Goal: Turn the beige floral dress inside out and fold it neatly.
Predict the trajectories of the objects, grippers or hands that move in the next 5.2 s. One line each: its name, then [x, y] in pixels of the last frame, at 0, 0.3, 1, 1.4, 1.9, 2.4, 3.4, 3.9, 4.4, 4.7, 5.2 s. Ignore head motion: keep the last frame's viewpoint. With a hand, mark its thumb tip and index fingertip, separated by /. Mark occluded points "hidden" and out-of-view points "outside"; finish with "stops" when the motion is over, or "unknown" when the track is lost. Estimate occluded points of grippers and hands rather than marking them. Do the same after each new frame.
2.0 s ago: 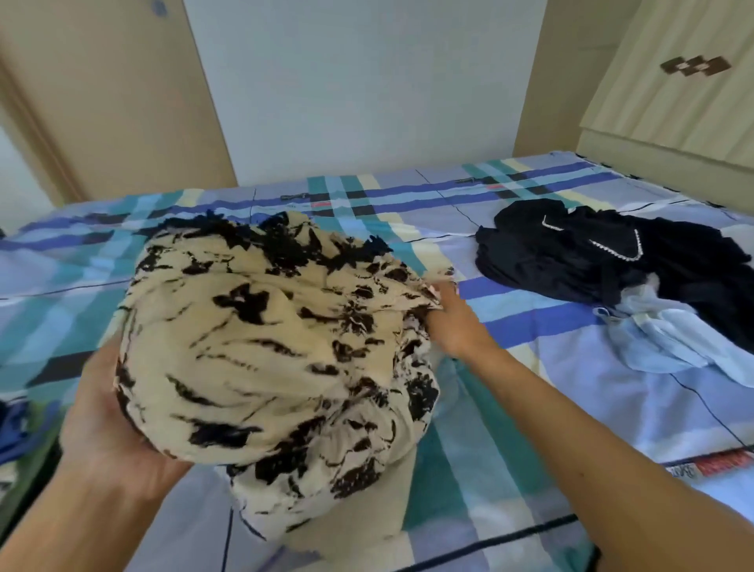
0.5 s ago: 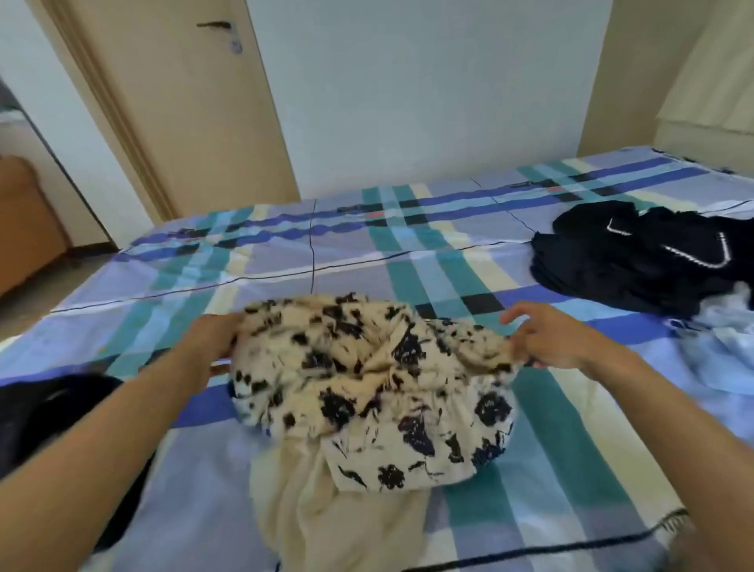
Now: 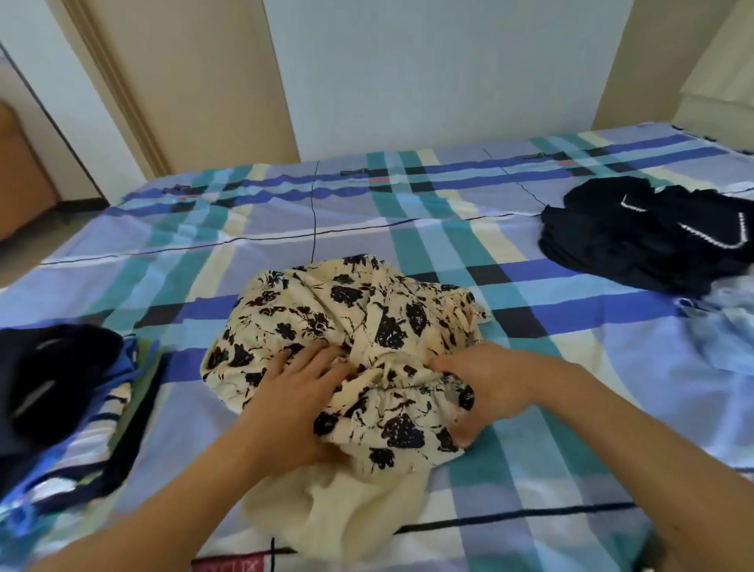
beige floral dress: [351, 372] [344, 355] [403, 386] [318, 314] [311, 347] [382, 85] [380, 304] [400, 141] [409, 186] [323, 179] [287, 227]
left hand: [354, 461]/[358, 365] [315, 338]/[334, 314] [469, 346]/[421, 274] [248, 202]/[245, 149] [236, 235]/[249, 246] outside [244, 252]/[243, 248] outside outside outside outside
right hand: [455, 447]/[425, 368] [423, 466]/[411, 373] [464, 304]/[462, 295] [445, 332]/[446, 306] [416, 335]/[414, 324] outside [417, 412]/[445, 348] outside outside outside outside

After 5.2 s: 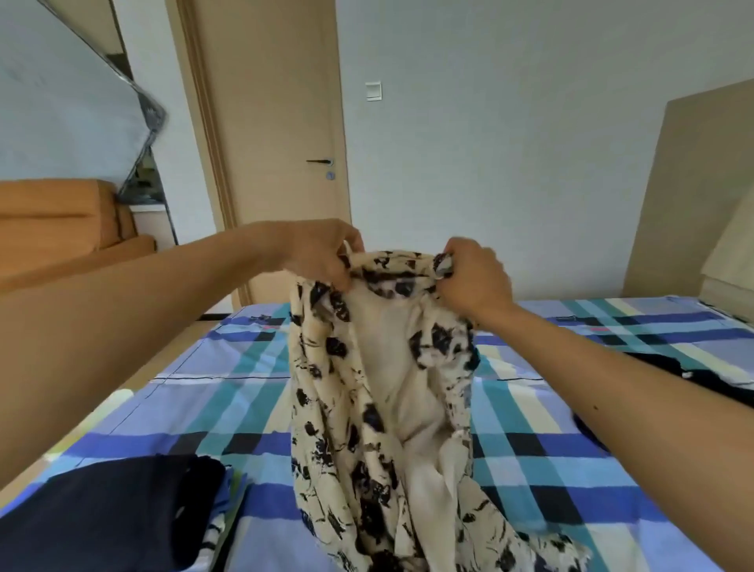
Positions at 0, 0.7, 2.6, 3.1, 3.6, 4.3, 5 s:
beige floral dress: [383, 430] [418, 434] [375, 446] [389, 460] [405, 476] [431, 541] [417, 538]
left hand: [345, 291]/[358, 268] [402, 242]/[389, 262] unknown
right hand: [444, 280]/[445, 268] [455, 249]/[457, 248] [410, 335]/[401, 331] unknown

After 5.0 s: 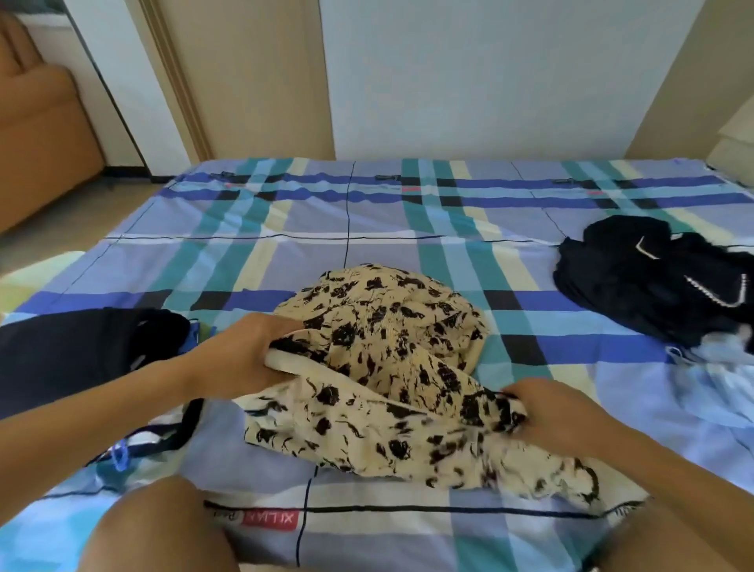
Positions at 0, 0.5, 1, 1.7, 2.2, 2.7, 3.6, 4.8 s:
beige floral dress: [389, 377] [415, 160] outside outside [379, 64] [324, 193] [463, 188] [441, 247]

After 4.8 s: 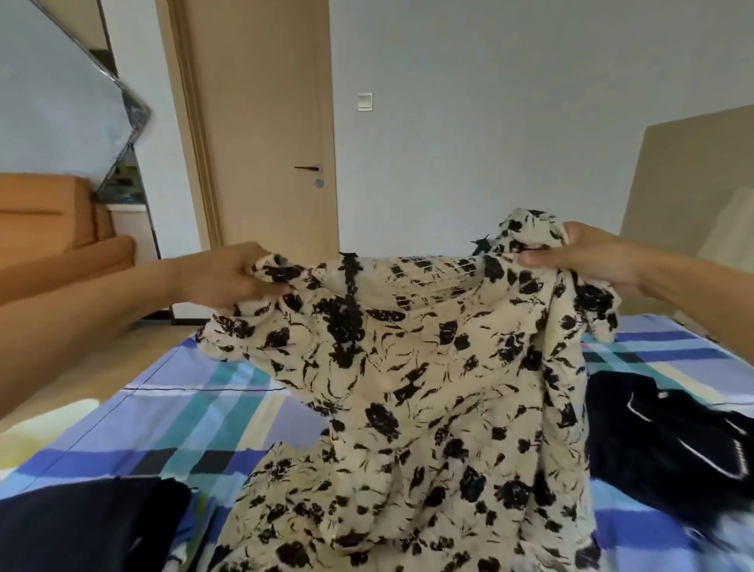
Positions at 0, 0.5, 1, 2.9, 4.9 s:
beige floral dress: [436, 430] [418, 446] [406, 71] [404, 429] [391, 296]
right hand: [508, 251]/[535, 224] [487, 349]/[498, 338] outside [474, 255]/[478, 255] [408, 80]/[451, 60]

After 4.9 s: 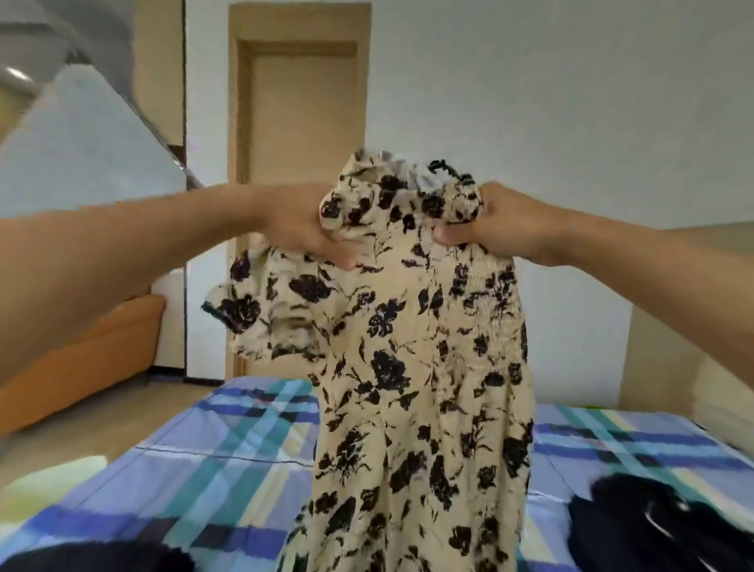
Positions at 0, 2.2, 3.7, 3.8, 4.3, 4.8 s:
beige floral dress: [412, 389] outside outside outside outside outside
left hand: [360, 278]/[364, 259] [351, 456]/[362, 449] unknown
right hand: [432, 236]/[463, 221] [445, 497]/[447, 474] outside outside outside outside

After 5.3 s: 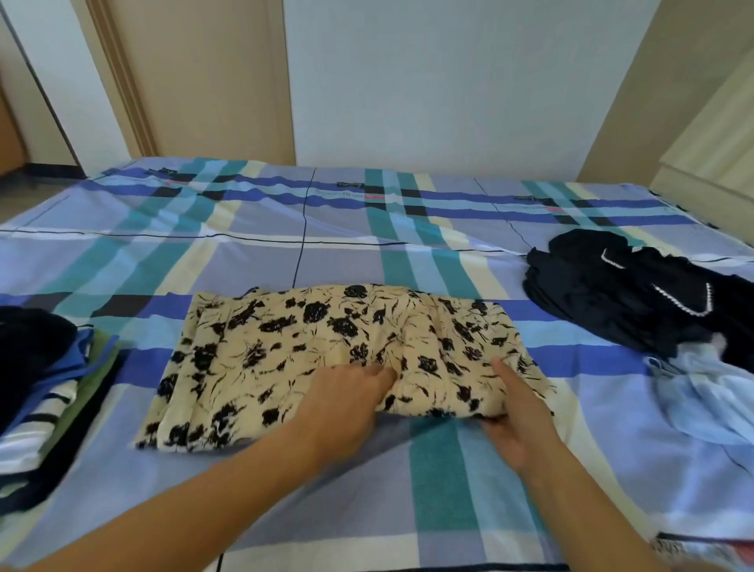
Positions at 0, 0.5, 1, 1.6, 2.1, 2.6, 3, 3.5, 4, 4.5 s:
beige floral dress: [342, 360] [339, 373] [241, 374] [261, 392] [285, 393] [321, 388] [238, 408] [239, 414] [231, 410] [250, 402]
left hand: [412, 396]/[396, 377] [410, 413]/[415, 390] [121, 236]/[163, 257] [262, 372]/[247, 328] [298, 392]/[282, 369] [336, 398]/[338, 389] [233, 286]/[262, 327] [218, 346]/[234, 370] [229, 362]/[182, 386] [260, 373]/[273, 357]
right hand: [482, 363]/[477, 364] [489, 353]/[495, 341] [200, 353]/[169, 324] [317, 353]/[358, 317] [337, 383]/[377, 344] [348, 361]/[388, 311] [185, 395]/[232, 299] [180, 419]/[185, 380] [216, 428]/[247, 372] [241, 425]/[281, 348]

